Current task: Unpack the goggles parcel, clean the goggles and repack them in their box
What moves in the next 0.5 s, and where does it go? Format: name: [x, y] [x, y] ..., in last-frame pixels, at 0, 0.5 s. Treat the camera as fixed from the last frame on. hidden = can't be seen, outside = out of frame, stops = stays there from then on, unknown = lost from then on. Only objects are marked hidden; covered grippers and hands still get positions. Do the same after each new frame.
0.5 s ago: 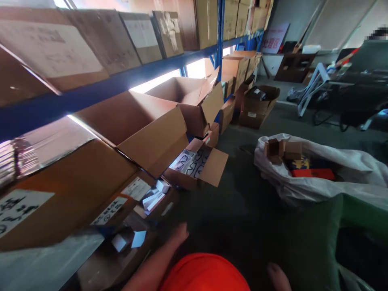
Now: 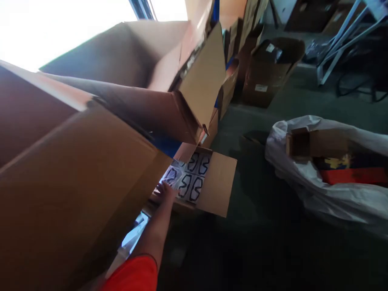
plastic-wrapped goggles pack: [173, 196] [179, 172]

